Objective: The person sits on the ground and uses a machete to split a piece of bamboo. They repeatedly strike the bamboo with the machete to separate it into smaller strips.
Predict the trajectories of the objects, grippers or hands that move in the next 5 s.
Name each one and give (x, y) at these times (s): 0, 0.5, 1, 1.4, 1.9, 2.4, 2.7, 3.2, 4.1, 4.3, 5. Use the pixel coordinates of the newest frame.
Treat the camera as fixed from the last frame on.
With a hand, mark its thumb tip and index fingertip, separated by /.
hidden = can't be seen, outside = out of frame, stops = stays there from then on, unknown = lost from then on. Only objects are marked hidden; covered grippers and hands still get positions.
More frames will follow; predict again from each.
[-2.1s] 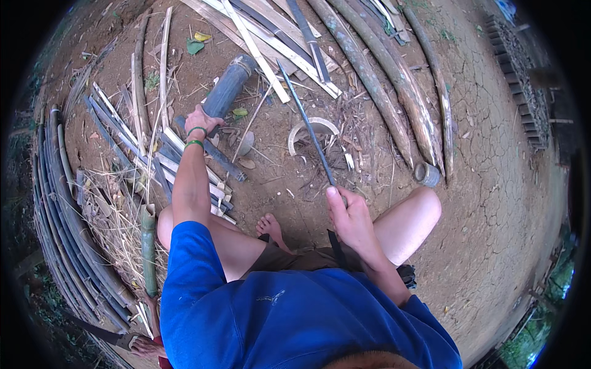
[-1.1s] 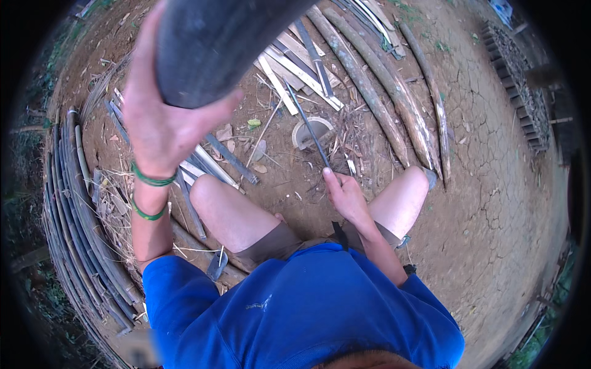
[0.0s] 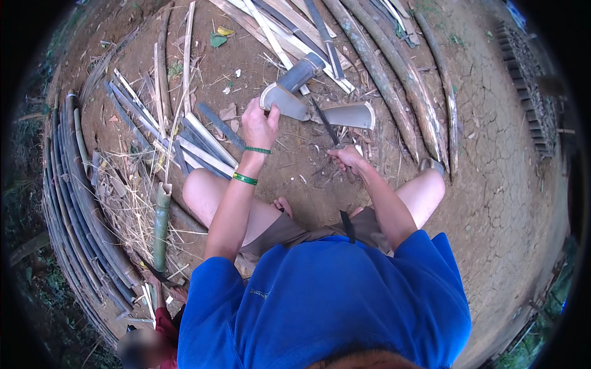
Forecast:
machete: (328, 126) (344, 125) (328, 144) (326, 144) (326, 140) (331, 136) (328, 135) (329, 139) (322, 132) (329, 137) (317, 136)
thick dark bamboo log: (297, 76) (297, 76) (297, 76) (297, 76) (297, 76) (297, 76) (297, 76) (317, 97) (293, 82) (284, 26) (279, 85)
split bamboo piece with dark skin: (284, 101) (295, 110) (304, 114) (303, 114) (305, 120) stops
left hand: (274, 103)/(269, 99) (291, 112)/(285, 107) (303, 120)/(301, 111) (302, 122)/(300, 110) (360, 60)/(364, 16) (385, 66)/(400, 32) (372, 47)/(383, 13) (295, 128)/(286, 103) (230, 137)/(226, 74) (229, 109)/(221, 36) (256, 131)/(255, 87)
right hand: (328, 152)/(337, 159) (340, 164)/(348, 179) (329, 188)/(336, 194) (330, 186)/(337, 193) (331, 185)/(338, 192) (334, 181)/(339, 184) (333, 176)/(338, 180) (335, 185)/(340, 187) (334, 179)/(341, 182) (335, 177)/(343, 180) (319, 164)/(328, 171)

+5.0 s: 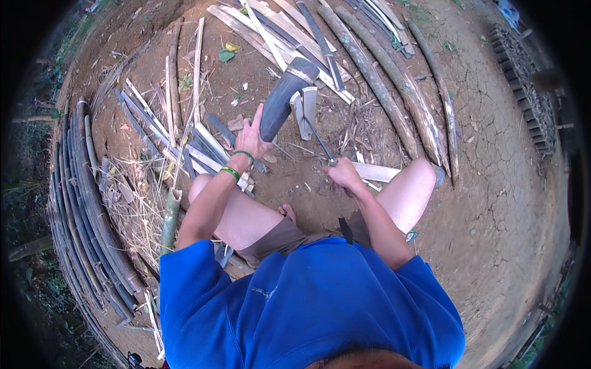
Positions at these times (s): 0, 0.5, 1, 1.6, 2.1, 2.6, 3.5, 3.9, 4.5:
machete: (320, 143) (314, 139) (313, 154) (356, 117) (461, 121) (457, 109) (424, 86) (317, 114) (295, 128)
thick dark bamboo log: (284, 97) (263, 106) stops
split bamboo piece with dark skin: (298, 114) (295, 116) (284, 120) (296, 107) (300, 90) stops
wide pale bamboo slat: (372, 173) (372, 173) (372, 173) (372, 173) (367, 176) (367, 178) (320, 136) (283, 132) (286, 133)
left hand: (263, 138)/(262, 96) (294, 98)/(283, 85) (268, 100)/(261, 96) (299, 69)/(277, 52) (389, 179)/(390, 168) (393, 181)/(394, 178) (316, 124)/(309, 118) (281, 132)/(272, 133) (284, 135)/(275, 135)
right hand: (323, 170)/(331, 176) (316, 165)/(325, 172) (323, 164)/(331, 169) (357, 154)/(365, 164) (438, 135)/(438, 145) (429, 126)/(430, 134) (403, 112)/(405, 121) (321, 158)/(332, 168) (304, 173)/(315, 180)

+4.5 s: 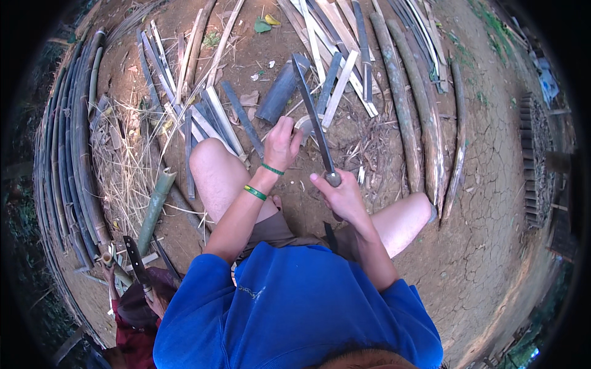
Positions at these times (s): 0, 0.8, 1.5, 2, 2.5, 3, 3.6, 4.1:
machete: (317, 127) (308, 134) (323, 143) (306, 138) (331, 121) (333, 125) (313, 123) (316, 136)
thick dark bamboo log: (283, 89) (283, 89) (283, 89) (283, 89) (283, 89) (284, 86) outside (301, 20)
left hand: (301, 130)/(291, 127) (294, 129)/(296, 119) (373, 51)/outside (387, 90)/(405, 57) (319, 2)/outside (284, 115)/(258, 99) unknown
right hand: (312, 178)/(319, 187) (307, 181)/(317, 193) (317, 179)/(323, 189) (312, 171)/(321, 183) (326, 166)/(334, 176) (329, 172)/(335, 184) (314, 171)/(321, 182) (316, 179)/(324, 188)

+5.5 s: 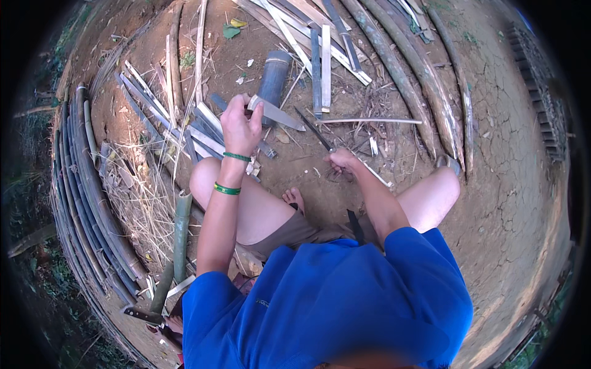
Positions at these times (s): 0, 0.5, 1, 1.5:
machete: (317, 134) (355, 101) (464, 96) (452, 81)
wide pale bamboo slat: (275, 113) (294, 78) (308, 73) (308, 73)
narrow pale bamboo strip: (368, 121) (368, 121) (370, 148) (339, 68)
left hand: (261, 101)/(251, 104) (297, 35)/(281, 24) (361, 152)/(360, 142) (327, 98)/(326, 91)
right hand: (323, 157)/(331, 162) (358, 135)/(366, 143) (444, 107)/(447, 119) (433, 99)/(437, 111)

